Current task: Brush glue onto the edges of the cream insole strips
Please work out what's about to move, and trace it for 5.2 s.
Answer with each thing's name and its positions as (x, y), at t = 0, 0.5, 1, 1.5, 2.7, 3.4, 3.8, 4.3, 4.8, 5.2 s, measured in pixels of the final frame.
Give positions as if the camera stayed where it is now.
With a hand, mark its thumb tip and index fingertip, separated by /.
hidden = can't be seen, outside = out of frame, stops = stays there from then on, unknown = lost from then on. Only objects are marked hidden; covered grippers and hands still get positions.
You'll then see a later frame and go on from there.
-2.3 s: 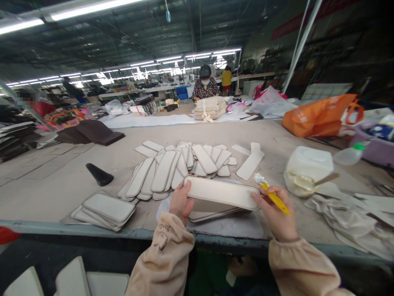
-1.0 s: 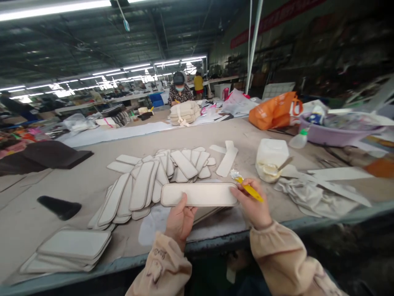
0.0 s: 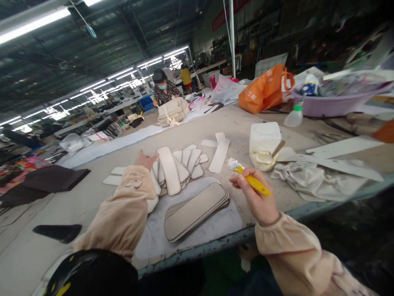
yellow glue brush: (251, 179) (236, 188) (217, 196) (181, 212) (188, 217) (184, 215) (231, 184) (211, 197) (272, 171) (295, 167)
right hand: (240, 178)/(242, 176) (233, 183)/(228, 187) (215, 189)/(210, 194) (176, 208)/(178, 213) (184, 213)/(186, 219) (180, 209)/(180, 216) (227, 181)/(226, 185) (210, 192)/(209, 196) (275, 164)/(262, 169) (303, 160)/(287, 164)

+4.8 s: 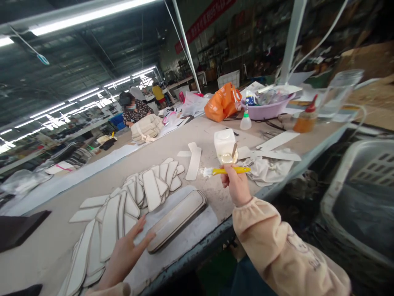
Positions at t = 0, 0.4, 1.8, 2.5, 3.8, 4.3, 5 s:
yellow glue brush: (227, 171) (239, 165) (227, 166) (204, 190) (203, 194) stops
thin cream insole strip: (193, 164) (193, 164) (179, 188) (172, 216) (173, 218) (175, 217) (172, 219)
left hand: (151, 232)/(145, 215) (186, 181)/(186, 181) (145, 200)/(143, 200) (141, 239)/(140, 244) (150, 236)/(148, 235) (153, 239)/(149, 237) (153, 238)/(148, 237)
right hand: (226, 165)/(220, 170) (242, 158)/(235, 163) (217, 169)/(219, 162) (200, 196)/(199, 191) stops

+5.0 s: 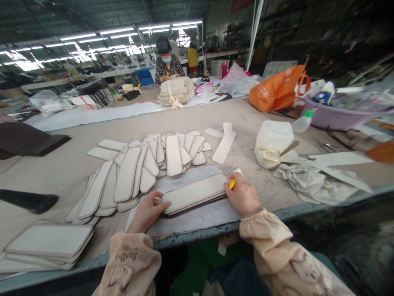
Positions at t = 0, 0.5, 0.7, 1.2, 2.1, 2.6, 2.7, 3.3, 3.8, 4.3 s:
yellow glue brush: (233, 181) (234, 179) (199, 197) (230, 185) (235, 190) (236, 188) (236, 189) (235, 187) (237, 185) (234, 184)
beige insole backing strip: (195, 193) (195, 193) (195, 193) (195, 193) (191, 188) (194, 186) (193, 184) (184, 183) (181, 184) (180, 183)
thin cream insole strip: (195, 192) (195, 192) (194, 193) (194, 193) (190, 189) (193, 186) (192, 185) (184, 184) (181, 184) (180, 183)
left hand: (171, 202)/(164, 198) (169, 202)/(164, 199) (170, 201)/(164, 200) (169, 202)/(163, 204) (149, 175)/(149, 174) (155, 176)/(158, 171) (167, 178)/(166, 171) (165, 179)/(164, 171) stops
right hand: (229, 183)/(230, 179) (226, 181)/(228, 178) (195, 204)/(194, 201) (221, 190)/(224, 184) (220, 191)/(228, 187) (218, 191)/(230, 187) (219, 189)/(230, 186) (220, 191)/(229, 188) (220, 191)/(230, 184) (218, 195)/(229, 183)

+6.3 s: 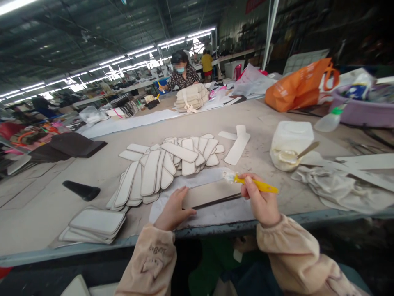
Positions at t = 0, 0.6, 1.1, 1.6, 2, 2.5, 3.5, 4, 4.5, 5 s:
yellow glue brush: (252, 183) (202, 194) (236, 188) (212, 201) (226, 196) (247, 182) (250, 179) (215, 199) (209, 202) (305, 173)
left hand: (195, 211)/(191, 190) (192, 209)/(184, 183) (192, 208)/(185, 184) (191, 208)/(184, 183) (192, 210)/(184, 183) (192, 210)/(184, 182) (193, 211)/(184, 182) (194, 210)/(184, 183) (195, 213)/(184, 182) (185, 192)/(180, 183)
right hand: (246, 179)/(239, 179) (198, 189)/(197, 196) (231, 186)/(233, 187) (206, 197)/(205, 200) (220, 192)/(218, 194) (241, 178)/(239, 182) (246, 174)/(243, 177) (213, 195)/(211, 201) (205, 196)/(202, 203) (301, 163)/(287, 167)

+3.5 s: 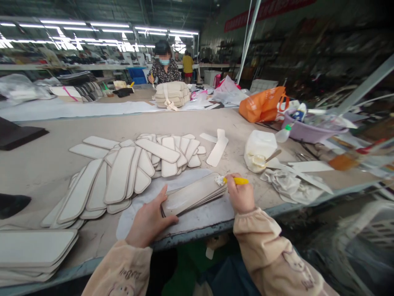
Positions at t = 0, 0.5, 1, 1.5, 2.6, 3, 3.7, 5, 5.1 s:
yellow glue brush: (233, 180) (202, 202) (196, 205) (280, 175) (297, 172) (291, 171) (275, 167) (257, 183) (269, 182)
thin cream insole strip: (217, 151) (217, 151) (217, 151) (217, 151) (217, 151) (219, 149) (210, 153) (198, 181) (197, 184)
thin cream insole strip: hidden hidden hidden hidden hidden hidden (252, 152) (245, 181) (244, 184)
left hand: (175, 216)/(165, 184) (176, 215)/(166, 185) (177, 218)/(165, 184) (168, 196)/(161, 185) (215, 163)/(212, 164) (218, 167)/(214, 165) (202, 158)/(199, 158) unknown
right hand: (230, 176)/(226, 178) (200, 197)/(197, 204) (191, 199)/(188, 206) (278, 167)/(266, 170) (296, 164)/(287, 169) (291, 164)/(281, 169) (267, 166)/(266, 161) (247, 187)/(251, 182) (252, 188)/(257, 181)

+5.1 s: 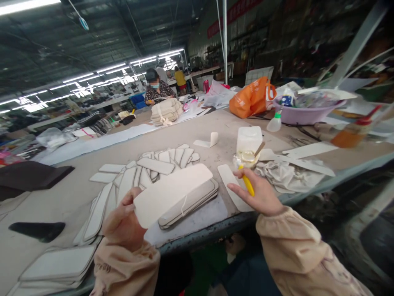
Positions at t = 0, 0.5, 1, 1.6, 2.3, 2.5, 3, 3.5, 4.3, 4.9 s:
yellow glue brush: (246, 178) (216, 178) stops
thin cream insole strip: (173, 192) (176, 204) (189, 197) (190, 197) (191, 199) (192, 198) (188, 201) stops
left hand: (133, 205)/(136, 204) (139, 213)/(141, 214) (158, 211)/(159, 216) (156, 212)/(158, 212) (166, 216)/(160, 214) (166, 215)/(161, 214) (167, 213)/(161, 213) (167, 213)/(162, 211) (167, 212)/(166, 207) (167, 214)/(165, 209)
right hand: (231, 187)/(237, 179) (205, 181)/(214, 179) (205, 180)/(211, 177) (204, 183)/(210, 179) (205, 183)/(210, 179) (205, 183)/(210, 178) (208, 183)/(211, 178) (207, 182)/(210, 178) stops

